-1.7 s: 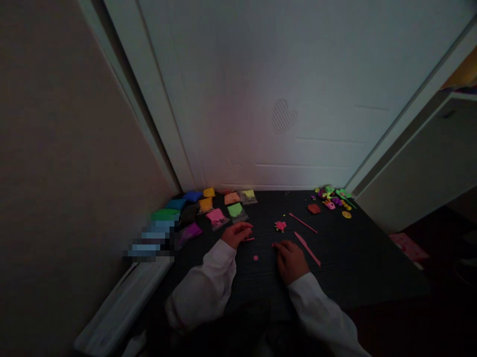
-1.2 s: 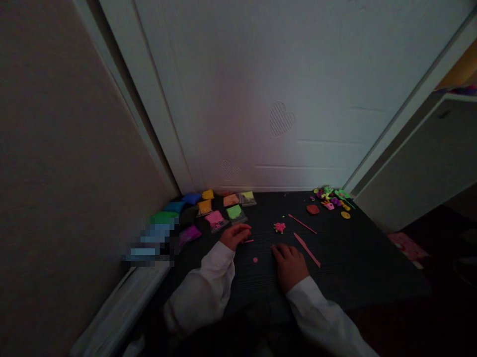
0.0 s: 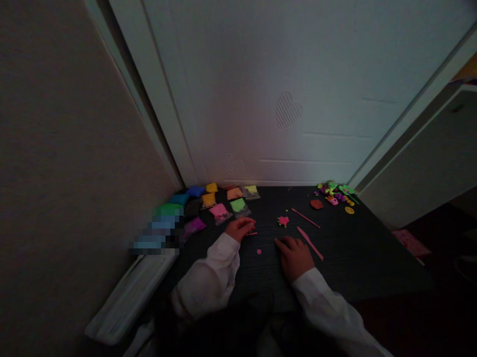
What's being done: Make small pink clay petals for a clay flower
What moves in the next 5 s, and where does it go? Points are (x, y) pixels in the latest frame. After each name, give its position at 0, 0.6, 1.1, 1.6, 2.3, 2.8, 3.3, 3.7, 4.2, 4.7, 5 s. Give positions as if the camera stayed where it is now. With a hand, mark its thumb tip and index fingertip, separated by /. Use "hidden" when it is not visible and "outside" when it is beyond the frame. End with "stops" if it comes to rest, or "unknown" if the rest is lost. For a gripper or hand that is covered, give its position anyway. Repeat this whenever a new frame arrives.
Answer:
right hand: (283, 253)/(276, 240) (284, 253)/(276, 240) (284, 252)/(276, 240) (283, 252)/(277, 237) (282, 252)/(278, 235) (282, 252)/(277, 239) (282, 254)/(276, 240) (281, 254)/(276, 241) (281, 243)/(278, 239) stops

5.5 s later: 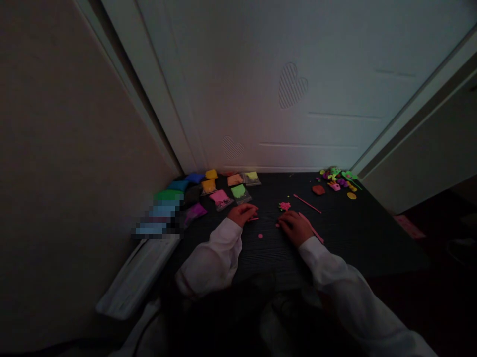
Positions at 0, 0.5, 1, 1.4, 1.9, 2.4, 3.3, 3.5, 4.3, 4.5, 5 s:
small pink clay petal: (277, 225) (277, 225) (278, 226) (277, 225) (277, 224) (278, 223) (268, 220) stops
left hand: (257, 209)/(258, 210) (256, 209)/(257, 209) (256, 209)/(257, 209) (256, 209)/(257, 209) (256, 209)/(257, 209) (259, 212)/(259, 209) (268, 224)/(267, 209) stops
right hand: (282, 222)/(278, 220) (279, 224)/(277, 223) (281, 223)/(279, 223) (281, 224)/(279, 224) (279, 224)/(278, 224) (281, 222)/(279, 223) (271, 221)/(269, 222) (273, 220)/(270, 218) (272, 220)/(269, 220) (270, 222)/(269, 221) (270, 223)/(269, 224)

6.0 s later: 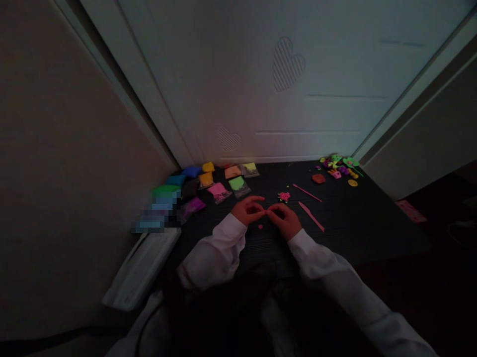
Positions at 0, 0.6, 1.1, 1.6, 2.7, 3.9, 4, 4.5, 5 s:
small pink clay petal: (266, 211) (265, 218) (265, 225) (265, 222) (265, 219) (265, 217) (265, 217) (265, 219) (265, 224)
left hand: (265, 215)/(264, 200) (255, 203)/(255, 195) (256, 203)/(257, 197) (258, 216)/(258, 214) (265, 222)/(265, 222) (264, 219)/(265, 218) (264, 219)/(265, 218) (265, 222)/(265, 222) (254, 210)/(255, 210)
right hand: (270, 213)/(268, 211) (267, 218)/(268, 219) (266, 224)/(266, 225) (268, 221)/(269, 222) (268, 219)/(267, 218) (269, 219)/(267, 219) (268, 219)/(267, 219) (268, 219)/(267, 218) (266, 224)/(268, 224)

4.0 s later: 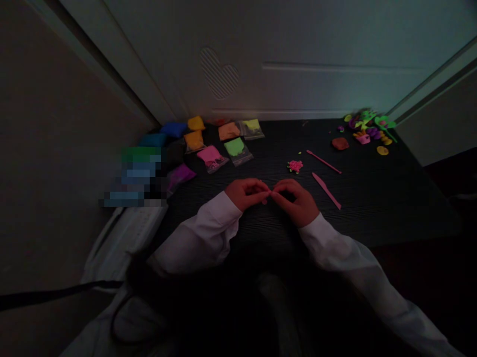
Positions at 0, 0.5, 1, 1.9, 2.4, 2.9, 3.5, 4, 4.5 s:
small pink clay petal: (271, 192) (270, 195) (269, 200) (267, 202) (268, 200) (274, 196) (268, 199) stops
left hand: (269, 195)/(270, 193) (270, 198)/(269, 198) (256, 183)/(258, 182) (258, 193)/(262, 191) (260, 203)/(265, 204) (260, 200)/(265, 201) stops
right hand: (274, 195)/(273, 195) (275, 195)/(273, 194) (271, 200)/(273, 200) (268, 201)/(272, 201) (270, 201)/(274, 200) (278, 195)/(279, 195) (271, 200)/(279, 202) stops

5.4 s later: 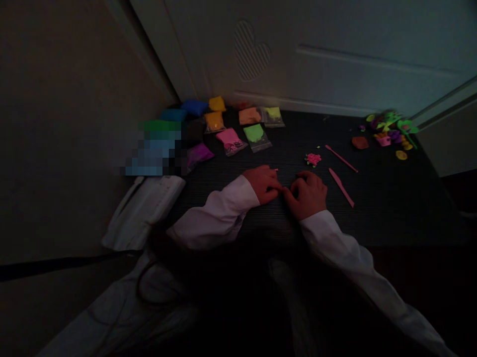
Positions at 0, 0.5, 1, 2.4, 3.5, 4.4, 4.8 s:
pink plastic clay knife: (341, 186) (341, 186) (341, 186) (341, 186) (341, 186) (340, 178) (302, 173)
thin pink clay strip: (275, 170) (275, 170) (275, 170) (275, 170) (294, 178) (285, 170) (284, 170)
left hand: (277, 191)/(283, 191) (278, 189)/(283, 190) (277, 189)/(281, 192) (276, 189)/(281, 193) (286, 181)/(286, 178) (279, 173)/(277, 171) (281, 172)/(277, 172)
right hand: (286, 190)/(292, 192) (293, 191)/(290, 185) (286, 193)/(284, 186) (290, 193)/(287, 188) (296, 184)/(293, 177) (342, 180)/(338, 179) (303, 181)/(298, 169)

